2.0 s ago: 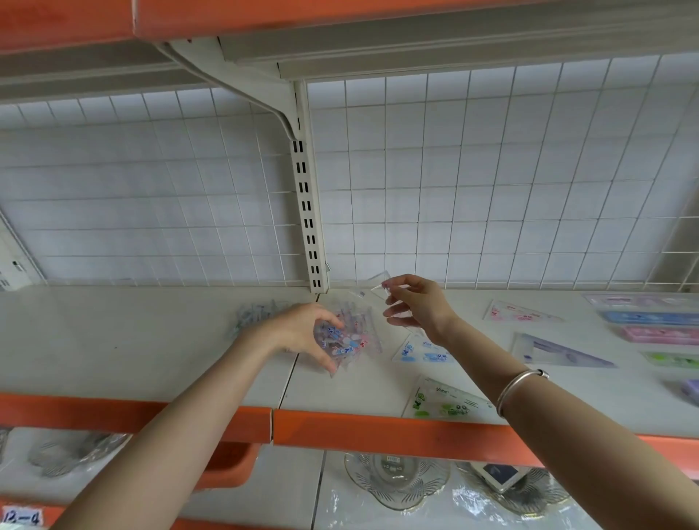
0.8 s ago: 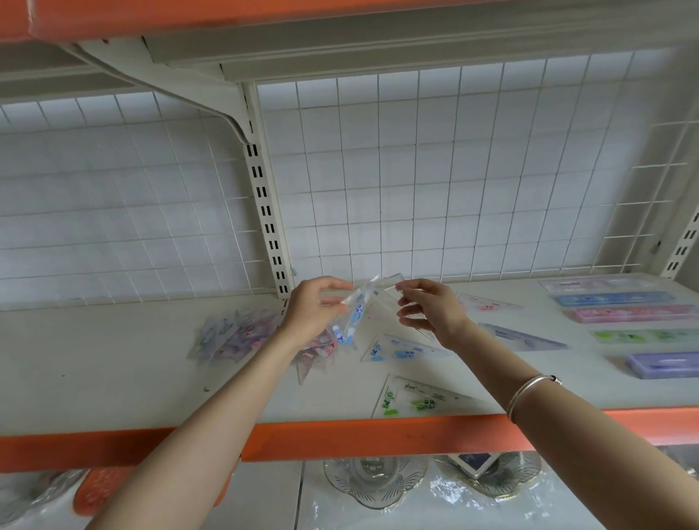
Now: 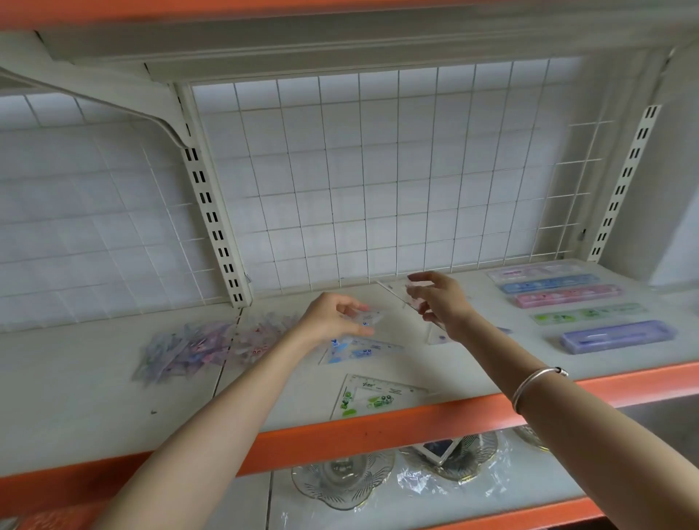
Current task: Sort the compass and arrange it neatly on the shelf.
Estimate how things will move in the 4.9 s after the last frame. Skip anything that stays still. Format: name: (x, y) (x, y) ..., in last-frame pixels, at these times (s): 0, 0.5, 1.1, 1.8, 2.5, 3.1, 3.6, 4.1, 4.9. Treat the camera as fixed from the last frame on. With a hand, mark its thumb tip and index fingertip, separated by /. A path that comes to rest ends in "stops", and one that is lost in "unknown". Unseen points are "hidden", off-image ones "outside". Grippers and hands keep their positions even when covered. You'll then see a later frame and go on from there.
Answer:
clear purple-print set square: (402, 298) (409, 301) (436, 306) (454, 325) (447, 330) stops
blue-print set square: (363, 320) (361, 342) (351, 351) stops
pink-print set square: (258, 341) (258, 341) (258, 341) (258, 341) (258, 341) (258, 341) (248, 364) (281, 338) (316, 317)
left hand: (372, 331)/(370, 309) (368, 356)/(375, 331) (374, 329)/(371, 309) (375, 325)/(372, 308) (308, 331)/(301, 313) (255, 358)/(252, 338) (263, 372)/(261, 339) (252, 368)/(249, 333) (279, 355)/(284, 337)
right hand: (408, 292)/(408, 282) (401, 315)/(409, 291) (441, 330)/(429, 296) (459, 344)/(440, 317) (374, 318)/(358, 301) (293, 340)/(283, 325) (264, 382)/(267, 340) (304, 354)/(300, 308) (325, 337)/(334, 296)

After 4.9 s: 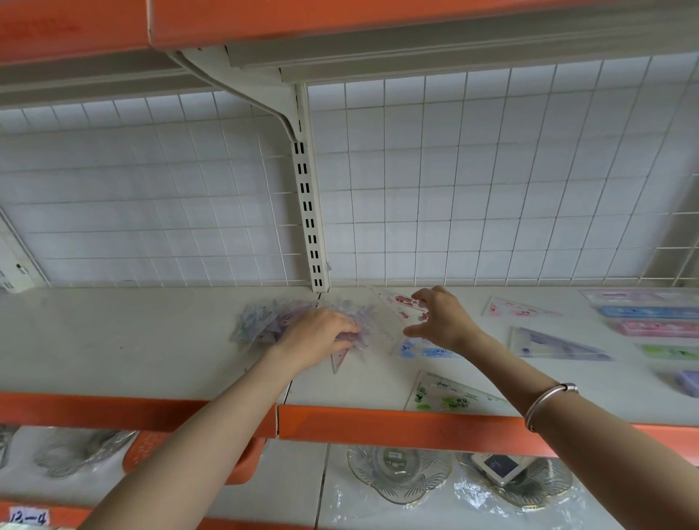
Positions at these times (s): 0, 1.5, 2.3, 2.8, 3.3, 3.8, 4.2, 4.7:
pink-print set square: (406, 308) (417, 296) (440, 290) (510, 288) (519, 290) (514, 300) (508, 303) (545, 306)
pink-print set square: hidden (363, 306) (389, 282) (431, 273) (447, 271) (448, 264) (446, 263) (443, 268)
clear purple-print set square: hidden (366, 302) (391, 279) (433, 270) (450, 268) (451, 261) stops
left hand: (356, 340)/(362, 325) (358, 304)/(363, 300) (378, 281)/(391, 274) (420, 277)/(433, 267) (434, 274)/(449, 263) (434, 270)/(449, 262) (433, 267)/(447, 259) (433, 271)/(435, 267)
right hand: (401, 331)/(412, 293) (405, 327)/(424, 295) (421, 325)/(444, 294) (470, 313)/(506, 303) (520, 295)/(514, 298) (511, 300)/(529, 305) (517, 307)/(526, 303) (450, 277)/(448, 278)

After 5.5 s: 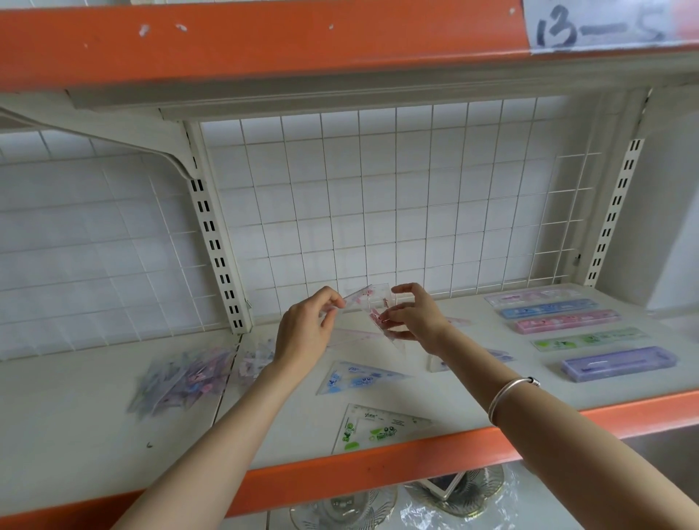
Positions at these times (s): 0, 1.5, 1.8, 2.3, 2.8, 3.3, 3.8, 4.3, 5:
pink-print set square: (386, 315) (426, 318) (426, 324) stops
clear purple-print set square: (358, 297) (380, 285) (381, 292) (368, 316) (356, 306) (372, 321) (420, 306) (451, 351) (465, 355)
left hand: (333, 308)/(340, 308) (360, 296)/(368, 294) (353, 301)/(367, 303) (347, 322)/(360, 327) (322, 322)/(326, 313) (355, 323)/(354, 313) (368, 317)/(374, 307) (379, 324)/(384, 313) (311, 341)/(306, 326)
right hand: (392, 319)/(392, 297) (430, 339)/(421, 315) (431, 335)/(418, 316) (367, 317)/(360, 312) (384, 319)/(375, 311) (387, 327)/(382, 313) (432, 313)/(426, 303) (460, 343)/(460, 338) (398, 334)/(394, 333)

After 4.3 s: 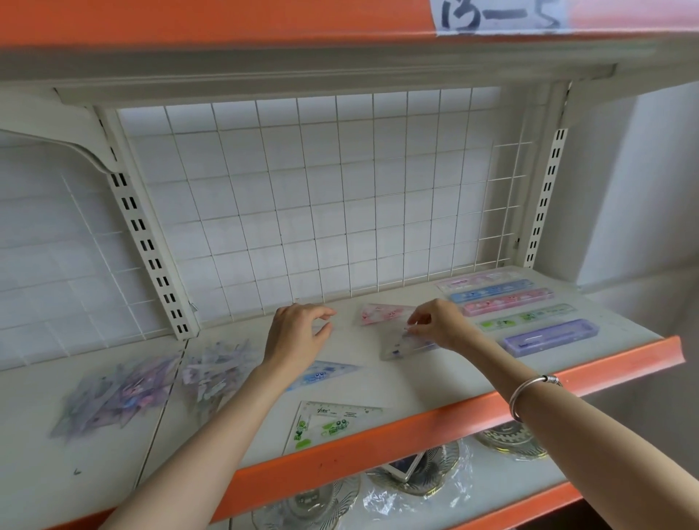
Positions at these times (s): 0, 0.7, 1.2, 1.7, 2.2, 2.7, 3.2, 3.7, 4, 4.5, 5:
pink-print set square: hidden hidden hidden hidden (223, 377) (227, 351) (247, 339) (261, 332) (263, 329) (267, 325) (268, 338)
clear purple-print set square: hidden hidden hidden hidden (228, 373) (233, 349) (258, 336) (272, 329) (277, 327) (287, 321) (293, 337)
left hand: (329, 318)/(334, 306) (260, 341)/(255, 325) (229, 382)/(222, 351) (227, 392)/(219, 360) (220, 389)/(217, 366) (201, 360)/(220, 346) (229, 348)/(242, 323) (244, 332)/(232, 302) (249, 333)/(240, 300) (258, 331)/(245, 300) (268, 351)/(241, 311)
right hand: (410, 330)/(411, 325) (350, 326)/(347, 325) (279, 340)/(275, 337) (247, 362)/(237, 341) (259, 359)/(236, 352) (265, 340)/(248, 340) (270, 347)/(270, 322) (286, 343)/(281, 315) (295, 343)/(288, 313) (307, 337)/(297, 308) (310, 352)/(297, 322)

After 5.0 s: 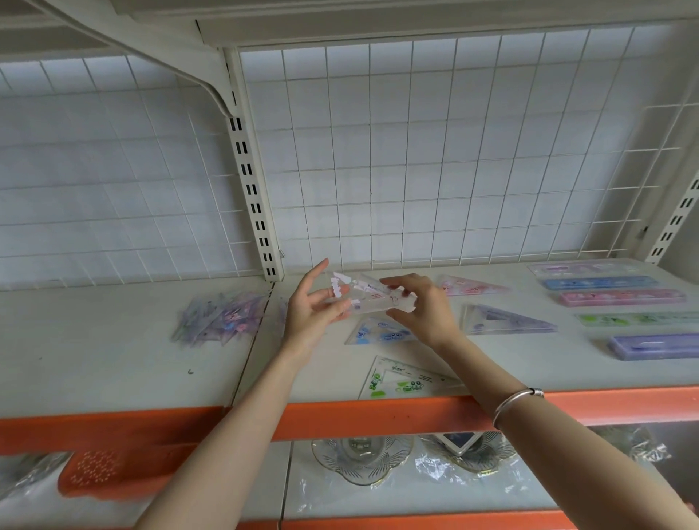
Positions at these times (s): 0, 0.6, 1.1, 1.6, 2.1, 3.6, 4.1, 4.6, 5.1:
pink-print set square: (353, 291) (344, 285) (327, 279) (347, 283) (350, 284) (461, 277) (473, 286) (465, 286) (465, 286)
clear purple-print set square: (377, 294) (373, 290) (382, 274) (382, 279) (387, 276) (505, 251) (553, 259) (541, 281) (509, 315)
left hand: (351, 303)/(329, 262) (335, 295)/(312, 259) (324, 286)/(324, 273) (331, 303)/(340, 285) (340, 297)/(333, 272) (443, 278)/(454, 264) (467, 278)/(469, 273) (461, 263)/(465, 259) (443, 273)/(445, 266)
right hand: (389, 312)/(380, 281) (401, 305)/(396, 288) (421, 288)/(418, 280) (421, 290)/(416, 282) (427, 288)/(423, 279) (542, 274)/(535, 261) (580, 284)/(573, 271) (559, 299)/(549, 288) (548, 313)/(531, 308)

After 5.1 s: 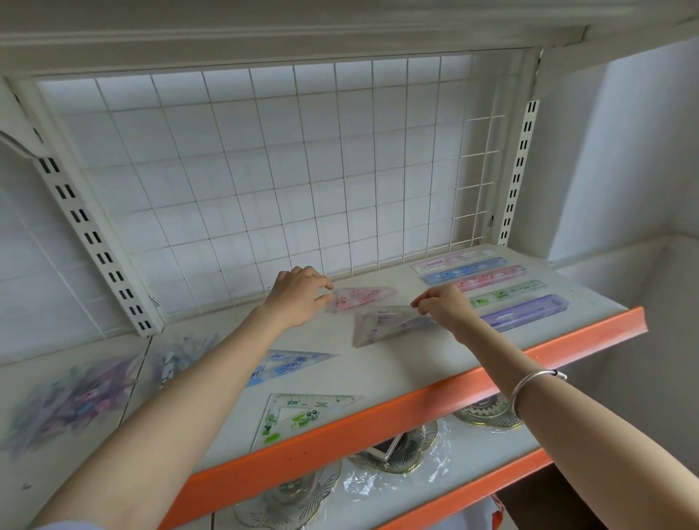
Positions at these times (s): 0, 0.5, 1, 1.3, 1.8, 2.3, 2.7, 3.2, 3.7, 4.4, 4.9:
green-print set square: hidden hidden hidden (170, 371) (170, 371) (170, 371) (161, 365) (166, 350) (171, 323) (224, 318) (246, 313)
blue-print set square: hidden hidden hidden hidden hidden hidden hidden hidden (152, 337) (207, 309) (222, 309)
left hand: (330, 290)/(333, 282) (329, 295)/(331, 284) (257, 309)/(260, 297) (183, 339)/(185, 325) (137, 373)/(136, 354) (142, 380)/(150, 362) (127, 388)/(133, 370) (115, 375)/(124, 356) (166, 331)/(173, 334) (215, 326)/(213, 316) (220, 320)/(211, 295)
right hand: (425, 308)/(412, 307) (419, 308)/(417, 306) (342, 304)/(334, 299) (271, 324)/(264, 320) (205, 350)/(197, 345) (140, 390)/(191, 375) (150, 395)/(179, 369) (165, 380)/(177, 340) (174, 359)/(183, 325) (233, 322)/(238, 317) (260, 315)/(255, 309)

